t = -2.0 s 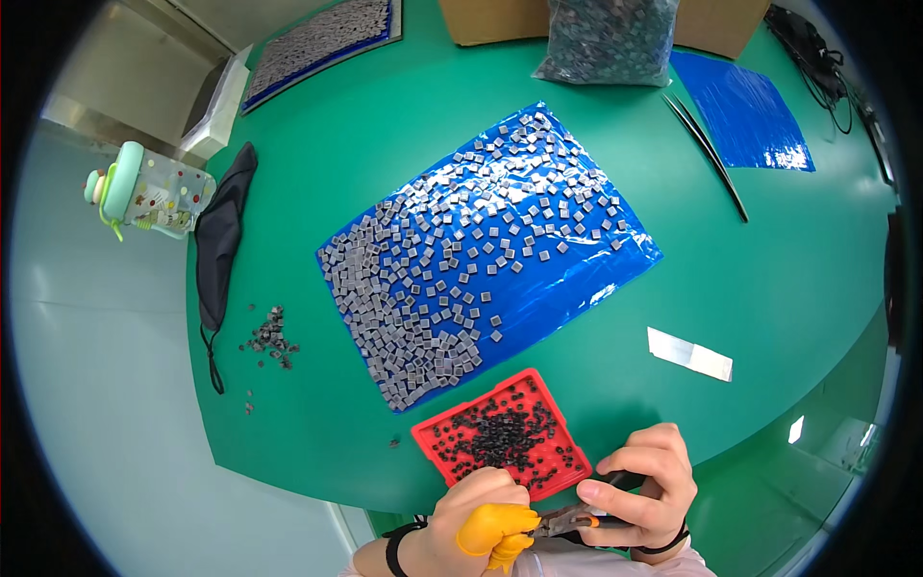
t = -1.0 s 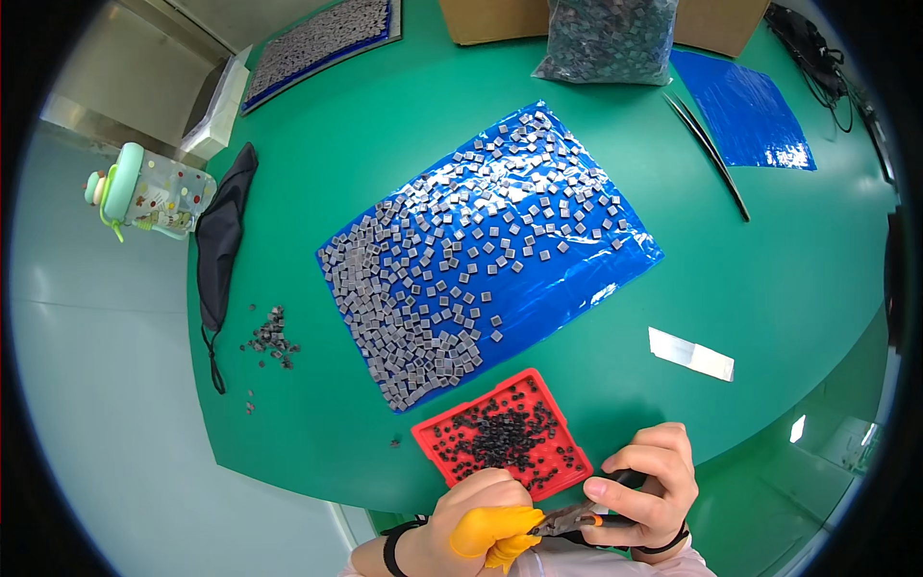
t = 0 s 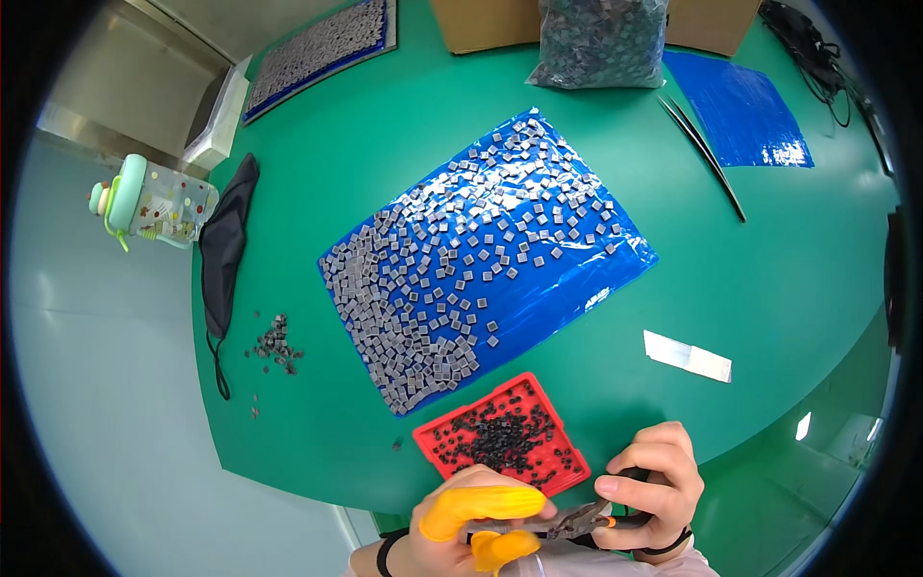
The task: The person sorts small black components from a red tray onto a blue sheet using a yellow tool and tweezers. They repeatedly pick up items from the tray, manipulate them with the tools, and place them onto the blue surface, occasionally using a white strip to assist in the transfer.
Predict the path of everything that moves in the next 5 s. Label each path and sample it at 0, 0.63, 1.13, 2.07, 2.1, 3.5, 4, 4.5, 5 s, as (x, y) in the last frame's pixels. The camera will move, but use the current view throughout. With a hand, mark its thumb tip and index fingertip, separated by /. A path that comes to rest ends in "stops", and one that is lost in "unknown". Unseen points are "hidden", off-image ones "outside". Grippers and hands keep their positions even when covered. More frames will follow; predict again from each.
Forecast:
black and orange cutting pliers: (603, 516) (591, 516) (586, 516) (591, 514) (591, 514) (568, 469) (561, 473) stops
left hand: (526, 530)/(526, 507) (529, 525)/(532, 511) (527, 517)/(528, 510) (527, 523)/(525, 508) (526, 522)/(524, 507) (389, 386)/(405, 350) (391, 372)/(399, 340) (394, 360)/(407, 330) (401, 360)/(431, 319)
right hand: (576, 524)/(595, 487) (570, 520)/(582, 488) (574, 518)/(583, 489) (573, 517)/(582, 487) (573, 516)/(582, 486) (579, 482)/(582, 444) (575, 485)/(574, 449) stops

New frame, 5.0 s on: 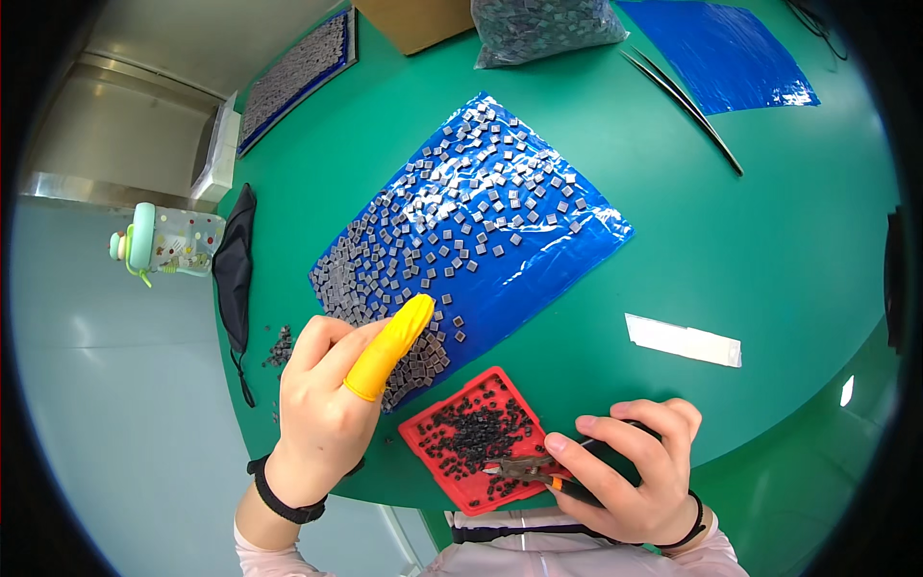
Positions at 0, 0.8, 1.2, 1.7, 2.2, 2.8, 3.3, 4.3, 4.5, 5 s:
black and orange cutting pliers: (549, 470) (612, 408) (607, 393) stops
handful of small dark square components: hidden hidden hidden hidden hidden hidden hidden (282, 357) (280, 358) (322, 409)
left hand: (381, 364)/(397, 324) (358, 462)/(342, 446) (374, 454)/(358, 442) (368, 470)/(364, 454) (363, 477)/(366, 456) (363, 476)/(365, 456) (361, 476)/(364, 455) (258, 383)/(258, 354) (265, 372)/(269, 353) (316, 412)/(325, 396)
right hand: (570, 481)/(553, 447) (602, 448)/(636, 385) (639, 444)/(612, 400) (486, 353)/(447, 327) (483, 352)/(449, 325) (478, 350)/(453, 327) (494, 349)/(458, 322) (755, 355)/(749, 340) (753, 349)/(747, 336) (749, 352)/(740, 338)

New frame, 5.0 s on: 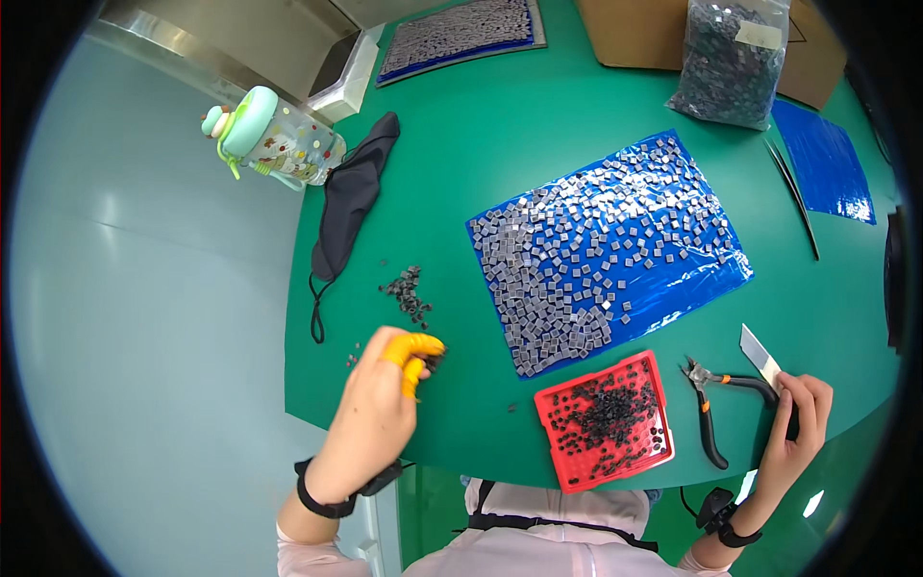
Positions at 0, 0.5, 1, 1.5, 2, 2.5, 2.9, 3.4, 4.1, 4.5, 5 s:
black and orange cutting pliers: (712, 392) (712, 392) (714, 393) (747, 448) (621, 483) (620, 483) (619, 489) (614, 496) (611, 502) stops
handful of small dark square components: (430, 364) (469, 379) stops
left hand: (412, 366)/(429, 351) (445, 410)/(441, 394) (441, 416)/(432, 405) (518, 485)/(523, 474) (536, 487)/(538, 447) (532, 489)/(538, 450) (518, 489)/(544, 453) (564, 493)/(568, 479) (538, 487)/(558, 468) (561, 495)/(562, 480) (549, 498)/(553, 496)
right hand: (789, 396)/(787, 382) (715, 460)/(779, 380) (708, 443)/(748, 383) (731, 477)/(763, 428) (604, 510)/(646, 463) (609, 506)/(642, 456) (608, 509)/(646, 466) (604, 515)/(638, 472) (598, 518)/(635, 476) (589, 520)/(632, 476) (581, 528)/(633, 483)

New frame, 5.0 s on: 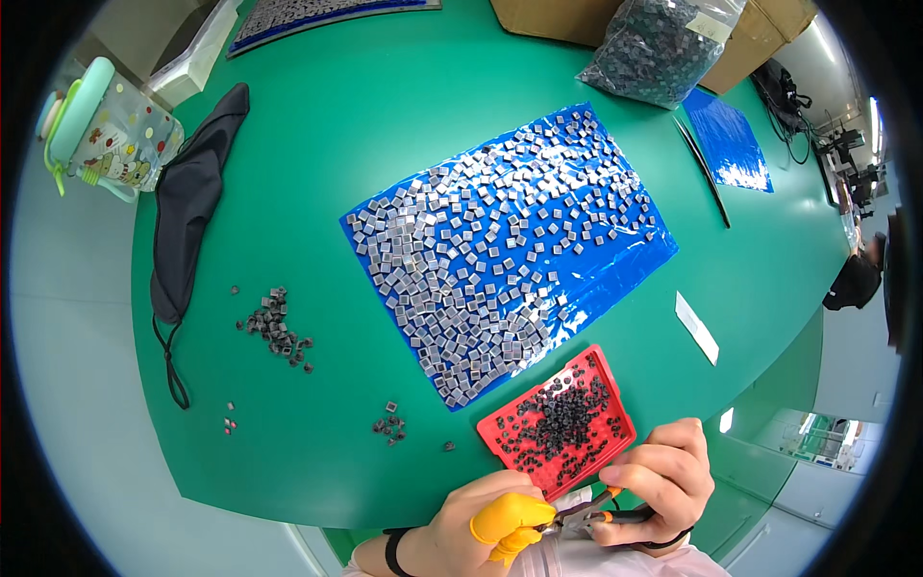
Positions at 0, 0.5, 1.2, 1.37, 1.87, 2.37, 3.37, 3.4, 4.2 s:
black and orange cutting pliers: (604, 506) (614, 498) (613, 501) (616, 499) (611, 502) (617, 497) (744, 312) stops
left hand: (526, 518)/(531, 515) (528, 517)/(528, 499) (529, 517)/(537, 489) (528, 518)/(533, 496) (514, 513)/(514, 497) (508, 500)/(513, 496) (518, 505)/(530, 492) (516, 504)/(528, 491) (521, 520)/(528, 503)
right hand: (570, 530)/(608, 474) (579, 518)/(615, 465) (579, 523)/(615, 468) (581, 519)/(617, 463) (574, 526)/(612, 468) (583, 518)/(622, 461) (725, 345)/(758, 306) (724, 350)/(758, 307) (673, 439)/(674, 436)

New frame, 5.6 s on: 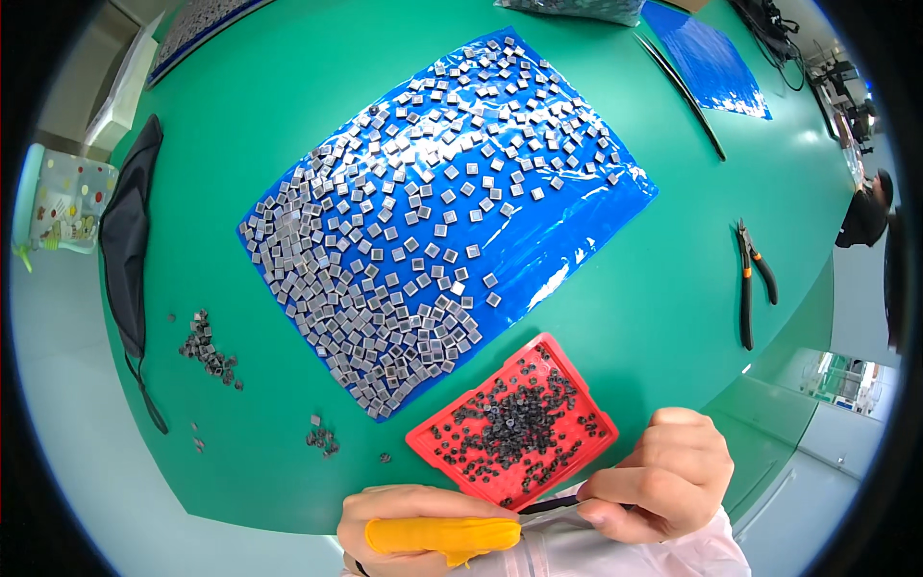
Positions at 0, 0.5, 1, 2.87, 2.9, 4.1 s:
silver-white blade strip: hidden hidden (549, 518) (534, 546) (534, 546) (550, 536)
left hand: (483, 525)/(473, 509) (470, 525)/(466, 511) (476, 528)/(471, 519) (498, 535)/(495, 507) (500, 536)/(497, 508) (460, 531)/(470, 507)
right hand: (564, 504)/(591, 485) (562, 506)/(586, 490) (565, 507)/(579, 503) (541, 534)/(548, 529) (541, 535)/(548, 530) (563, 546)/(552, 489)

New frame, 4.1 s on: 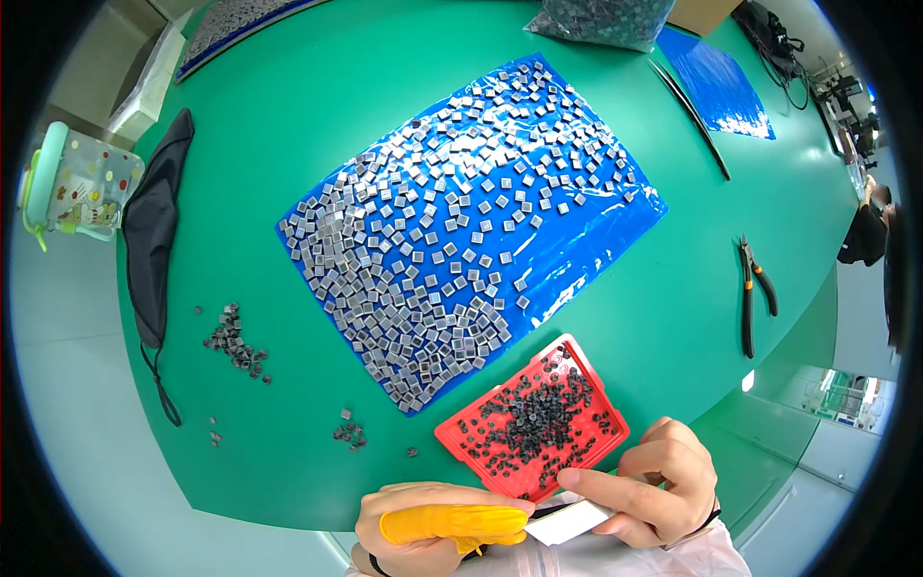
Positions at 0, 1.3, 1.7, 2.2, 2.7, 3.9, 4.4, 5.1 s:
silver-white blade strip: (571, 521) (598, 505) (610, 551) (570, 570) (628, 542) (675, 338) hidden hidden
left hand: (478, 524)/(486, 503) (479, 501)/(488, 489) (488, 504)/(495, 487) (491, 509)/(497, 487) (490, 504)/(494, 486) (476, 522)/(450, 496) (357, 453)/(332, 436) (360, 455)/(328, 446)
right hand: (579, 538)/(568, 483) (591, 521)/(605, 462) (541, 528)/(559, 491) (537, 511)/(543, 490) (608, 445)/(620, 444) (540, 518)/(547, 529) (541, 317)/(512, 302) (530, 319)/(485, 296)

